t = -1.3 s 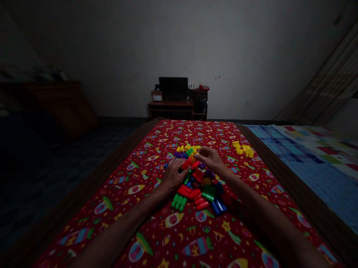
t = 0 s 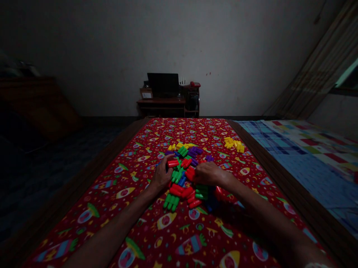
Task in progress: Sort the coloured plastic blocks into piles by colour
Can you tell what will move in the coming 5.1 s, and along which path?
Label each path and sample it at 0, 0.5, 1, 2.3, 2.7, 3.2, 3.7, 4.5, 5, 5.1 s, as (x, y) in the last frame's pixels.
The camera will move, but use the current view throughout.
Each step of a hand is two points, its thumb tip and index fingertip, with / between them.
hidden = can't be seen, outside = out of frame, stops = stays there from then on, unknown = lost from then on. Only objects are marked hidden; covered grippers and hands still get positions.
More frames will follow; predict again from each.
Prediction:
yellow plastic block: (213, 159) (227, 140) hidden hidden hidden hidden hidden hidden hidden hidden
yellow plastic block: hidden hidden hidden (183, 144) (214, 133) hidden hidden hidden hidden hidden
left hand: (171, 168)/(176, 157) (170, 163)/(177, 160) (163, 161)/(167, 155) (164, 163)/(169, 156) stops
right hand: (195, 182)/(197, 178) (227, 143)/(227, 145) (196, 145)/(191, 144) (181, 149)/(182, 147) (215, 135)/(211, 131) (216, 133)/(213, 135) (179, 147)/(179, 146) (226, 135)/(224, 134) unknown

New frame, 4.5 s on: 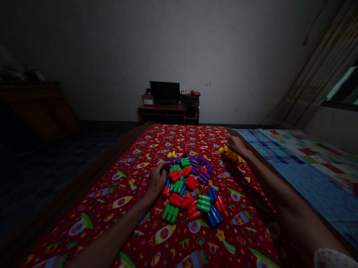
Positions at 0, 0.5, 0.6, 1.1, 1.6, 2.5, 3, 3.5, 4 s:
yellow plastic block: (171, 155) (171, 154) (171, 153) (230, 144) hidden hidden hidden hidden hidden
purple plastic block: hidden hidden hidden hidden hidden (198, 157) (209, 147) (205, 143) hidden

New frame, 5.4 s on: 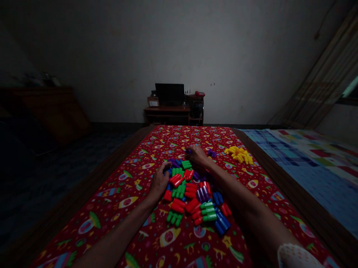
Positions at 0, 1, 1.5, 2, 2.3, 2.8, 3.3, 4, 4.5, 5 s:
purple plastic block: (189, 152) (216, 149) hidden hidden hidden hidden hidden hidden hidden hidden
purple plastic block: hidden (194, 160) (219, 150) hidden hidden hidden hidden hidden hidden hidden
purple plastic block: hidden hidden hidden hidden (182, 162) (213, 150) hidden hidden hidden hidden
purple plastic block: (173, 162) (173, 162) (173, 162) (173, 162) (173, 162) (173, 162) (171, 161) (211, 153) (214, 160) hidden
left hand: (167, 172)/(171, 164) (167, 172)/(172, 163) (167, 172)/(172, 163) (169, 172)/(175, 163) (169, 173)/(175, 164) (168, 172)/(174, 163) (163, 170)/(163, 161) (166, 170)/(164, 160) stops
right hand: (189, 155)/(187, 152) (195, 164)/(190, 159) (218, 152)/(217, 152) (183, 164)/(181, 164) (183, 165)/(180, 166) (213, 148)/(211, 148) (170, 162)/(170, 159) (210, 161)/(207, 160) (208, 174)/(205, 171) unknown

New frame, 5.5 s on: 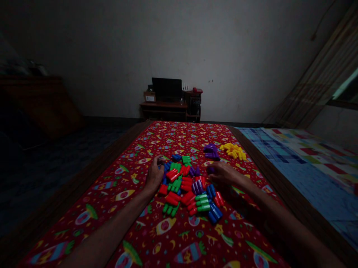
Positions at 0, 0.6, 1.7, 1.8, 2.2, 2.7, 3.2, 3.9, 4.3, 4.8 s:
purple plastic block: (211, 170) (207, 154) hidden hidden hidden hidden hidden hidden hidden hidden
purple plastic block: (192, 171) (192, 171) (211, 140) (211, 141) (210, 144) hidden hidden hidden hidden hidden
purple plastic block: (198, 170) (198, 170) (198, 170) (198, 170) (198, 170) (187, 162) (202, 151) hidden hidden hidden
purple plastic block: (197, 187) (197, 187) (197, 187) (197, 187) (197, 187) (197, 187) (197, 187) (195, 187) (198, 169) (211, 149)
left hand: (162, 166)/(163, 157) (162, 166)/(164, 157) (162, 167)/(164, 157) (162, 166)/(164, 158) (162, 166)/(164, 157) (171, 164)/(174, 157) (170, 162)/(169, 161) (167, 163)/(169, 159) stops
right hand: (211, 172)/(208, 169) (207, 159)/(203, 155) (212, 136)/(208, 136) unknown

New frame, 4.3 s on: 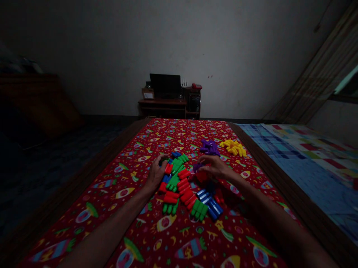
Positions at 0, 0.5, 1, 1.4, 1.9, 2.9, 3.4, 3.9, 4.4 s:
purple plastic block: (198, 167) (210, 146) hidden hidden hidden hidden hidden hidden hidden
blue plastic block: hidden hidden hidden hidden (192, 174) (248, 164) (252, 167) (259, 170) (259, 170)
blue plastic block: hidden hidden hidden hidden hidden (215, 170) (215, 170) (230, 168) (243, 167)
green plastic block: (199, 210) (199, 210) (197, 213) (173, 204) (169, 219) stops
left hand: (166, 161)/(168, 158) (166, 162)/(169, 158) (160, 158)/(162, 154) (161, 158)/(164, 154) (165, 159)/(168, 155) stops
right hand: (201, 168)/(197, 164) (211, 142)/(209, 140) (208, 218)/(193, 191) (184, 201)/(181, 184) (193, 172)/(188, 164) (240, 164)/(238, 162) (232, 165)/(229, 159) (235, 168)/(229, 168) (240, 168)/(241, 163)

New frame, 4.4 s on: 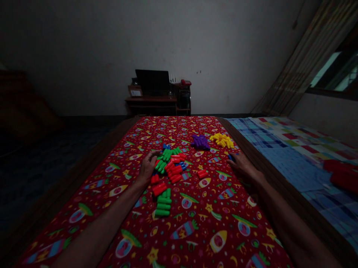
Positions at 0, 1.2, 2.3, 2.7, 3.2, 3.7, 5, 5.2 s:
blue plastic block: (182, 165) (203, 153) hidden hidden hidden hidden hidden hidden
blue plastic block: (166, 147) (166, 147) (165, 148) (175, 141) (230, 154) hidden hidden hidden
blue plastic block: hidden hidden (158, 153) (158, 153) (158, 153) (158, 152) (151, 161) (150, 157)
green plastic block: hidden hidden hidden hidden (195, 152) hidden (189, 162) (189, 162)
left hand: (157, 157)/(161, 153) (157, 158)/(159, 152) (155, 159)/(153, 149) (155, 159)/(152, 147) (154, 159)/(153, 149) (154, 159)/(153, 150) (156, 165)/(154, 161) (156, 163)/(154, 158)
right hand: (228, 158)/(229, 154) (204, 153)/(201, 150) (167, 146)/(164, 144) (173, 146)/(171, 139) (229, 157)/(227, 150) unknown

